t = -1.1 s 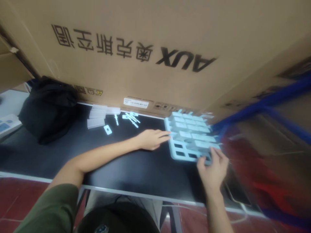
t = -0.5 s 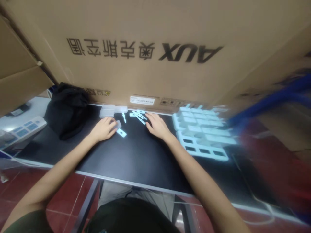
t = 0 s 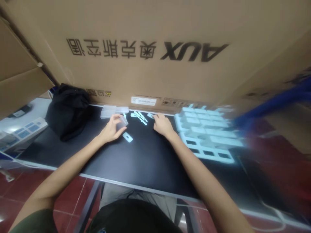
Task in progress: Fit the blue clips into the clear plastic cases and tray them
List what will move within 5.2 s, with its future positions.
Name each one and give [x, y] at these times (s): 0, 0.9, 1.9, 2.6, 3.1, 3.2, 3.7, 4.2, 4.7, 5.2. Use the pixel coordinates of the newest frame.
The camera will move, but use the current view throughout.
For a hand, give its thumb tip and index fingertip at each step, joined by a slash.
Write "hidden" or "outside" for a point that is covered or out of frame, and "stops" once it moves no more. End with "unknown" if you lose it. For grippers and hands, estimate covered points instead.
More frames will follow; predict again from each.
clear plastic case: [122, 121] [154, 135] [164, 132] [155, 136] [153, 136] [153, 137] [153, 135] [141, 134] [148, 137] [148, 136]
blue slotted cap: [127, 137] [127, 137] [147, 146] [148, 141] [147, 140] [146, 141] [144, 134] [141, 132] [150, 134] [148, 133]
blue clip stick: hidden hidden hidden hidden hidden hidden hidden [143, 118] [149, 114] [150, 124]
left hand: [125, 128]/[122, 122] [151, 141]/[142, 141] [146, 154]/[144, 143] [147, 145]/[148, 139] [148, 144]/[145, 140] [148, 144]/[145, 140] [147, 137]/[146, 133] [146, 137]/[146, 131] [149, 141]/[147, 138] [149, 141]/[146, 139]
right hand: [156, 122]/[151, 117] [155, 140]/[153, 131] [163, 130]/[166, 134] [156, 139]/[152, 132] [153, 140]/[150, 133] [153, 141]/[150, 135] [155, 136]/[148, 128] [146, 120]/[144, 117] [152, 119]/[152, 121] [150, 129]/[151, 132]

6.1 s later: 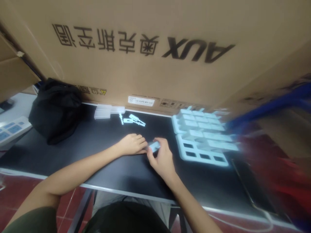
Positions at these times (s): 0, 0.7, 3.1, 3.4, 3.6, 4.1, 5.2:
clear plastic case: [153, 150] [198, 145] [196, 142] stops
clear plastic case: [118, 110] [118, 110] [118, 110] [118, 110] [118, 110] [118, 110] [141, 130]
blue slotted cap: [155, 146] [201, 143] stops
blue slotted cap: hidden hidden [139, 120] [139, 120] [139, 120] [139, 120] [155, 129]
blue clip stick: hidden hidden [143, 128] [143, 128] [143, 128] [144, 134] [152, 135]
left hand: [148, 151]/[143, 146] [134, 130]/[137, 127] [128, 119]/[127, 118] [132, 120]/[130, 117] [133, 120]/[130, 116] [133, 123]/[136, 120] [144, 128]/[144, 117]
right hand: [148, 148]/[153, 140] [192, 142]/[204, 138] unknown

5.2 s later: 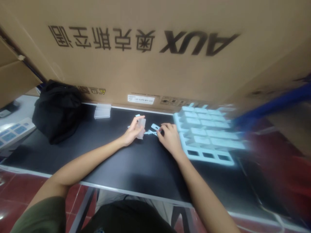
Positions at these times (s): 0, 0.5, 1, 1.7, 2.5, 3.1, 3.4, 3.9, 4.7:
clear plastic case: [141, 128] [147, 130] [142, 130] [143, 134] [141, 128] [148, 139] [148, 140] [147, 136] [152, 140]
blue slotted cap: [155, 127] [163, 126] [153, 131] [149, 131] [145, 127] [152, 140] [152, 140] [151, 136] [155, 139]
blue clip stick: [153, 133] hidden hidden hidden [157, 135] [171, 131] [165, 135] [164, 134] [160, 137]
left hand: [144, 127]/[144, 116] [146, 128]/[137, 124] [149, 133]/[142, 129] [148, 144]/[153, 127] [146, 138]/[145, 124] [145, 152]/[155, 150] [147, 150]/[155, 150] [145, 144]/[157, 143] [149, 147]/[152, 147]
right hand: [158, 130]/[159, 131] [159, 129]/[162, 132] [155, 136]/[153, 133] [153, 136]/[149, 133] [158, 137]/[156, 135] [173, 129]/[172, 131] [168, 133]/[165, 134] [163, 133]/[161, 134] [153, 138]/[157, 127]

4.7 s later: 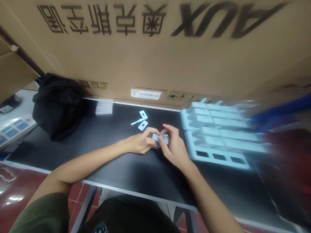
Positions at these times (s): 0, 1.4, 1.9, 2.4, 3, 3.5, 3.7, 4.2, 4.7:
clear plastic case: [156, 140] hidden [240, 157] [247, 160] stops
clear plastic case: [104, 110] [104, 110] [104, 110] [104, 110] [104, 110] [126, 117] [125, 114] [141, 122] [142, 125]
blue slotted cap: [159, 138] hidden [252, 156] [259, 161] stops
blue slotted cap: [143, 115] [143, 115] [143, 115] [143, 115] [143, 115] [143, 112] [147, 108] [145, 134] [148, 136]
left hand: [153, 146]/[156, 146] [150, 134]/[151, 133] [150, 134]/[150, 133] [145, 128]/[145, 126] [110, 109]/[108, 106] [128, 114]/[124, 115] [126, 111]/[124, 115] [137, 118]/[138, 115] [143, 127]/[136, 121]

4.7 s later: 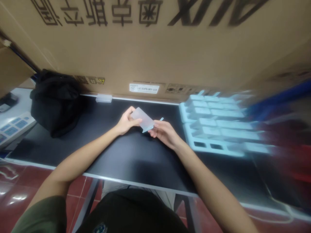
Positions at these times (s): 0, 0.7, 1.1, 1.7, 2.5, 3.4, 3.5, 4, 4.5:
clear plastic case: [142, 119] [138, 123] [141, 127] [141, 130] [143, 131] [140, 120] [140, 120] [143, 123] [143, 122]
blue slotted cap: [148, 129] [149, 123] [152, 125] [151, 130] [149, 130] [142, 115] [142, 115] [145, 119] [144, 118]
blue clip stick: [134, 120] [134, 120] [134, 120] [134, 120] [134, 120] [151, 121] [150, 122] [165, 116] [148, 118]
left hand: [142, 120]/[135, 116] [144, 131]/[141, 122] [147, 132]/[144, 124] [149, 138]/[145, 130] [143, 129]/[150, 126] [143, 121]/[140, 116] [143, 123]/[140, 117] [145, 127]/[145, 117] [145, 127]/[145, 118]
right hand: [152, 126]/[149, 128] [147, 130]/[145, 122] [149, 130]/[149, 126] [148, 133]/[148, 130] [144, 131]/[149, 134] [150, 123]/[150, 120] [150, 124]/[148, 122] [159, 119]/[157, 119] [147, 119]/[144, 121]

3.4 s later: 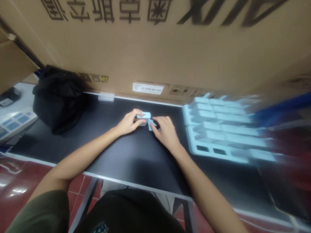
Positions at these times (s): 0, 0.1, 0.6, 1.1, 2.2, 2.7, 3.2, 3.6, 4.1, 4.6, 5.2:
clear plastic case: [141, 120] [142, 120] [144, 123] [144, 123] [231, 156] [229, 153] [227, 152] [226, 152] [226, 150] stops
clear plastic case: [106, 97] [106, 97] [106, 97] [106, 97] [106, 97] [106, 97] [106, 97] [106, 97] [106, 97] [104, 98] [136, 106]
blue slotted cap: [144, 115] [143, 115] [146, 119] [145, 119] [247, 158] [242, 151] [240, 152] [240, 153] [235, 150] stops
blue slotted cap: [151, 125] [151, 125] [151, 125] hidden [151, 133] [149, 130] stops
blue clip stick: [153, 122] [152, 122] [169, 118] [150, 118] hidden hidden hidden hidden hidden hidden hidden
left hand: [144, 121]/[141, 116] [145, 123]/[142, 117] [147, 127]/[146, 117] [146, 127]/[147, 118] [149, 131]/[151, 128] [148, 130]/[148, 127] [148, 130]/[148, 128] [148, 130]/[148, 127] [148, 130]/[148, 128] [114, 103]/[115, 96] [133, 114]/[130, 109]
right hand: [152, 123]/[151, 120] [151, 124]/[149, 123] [161, 120]/[159, 119] [149, 119]/[146, 121] [231, 152]/[253, 147] [228, 147]/[246, 142] [226, 149]/[241, 141] [225, 149]/[251, 142] [222, 147]/[237, 139] [188, 142]/[189, 131] [154, 128]/[155, 122]

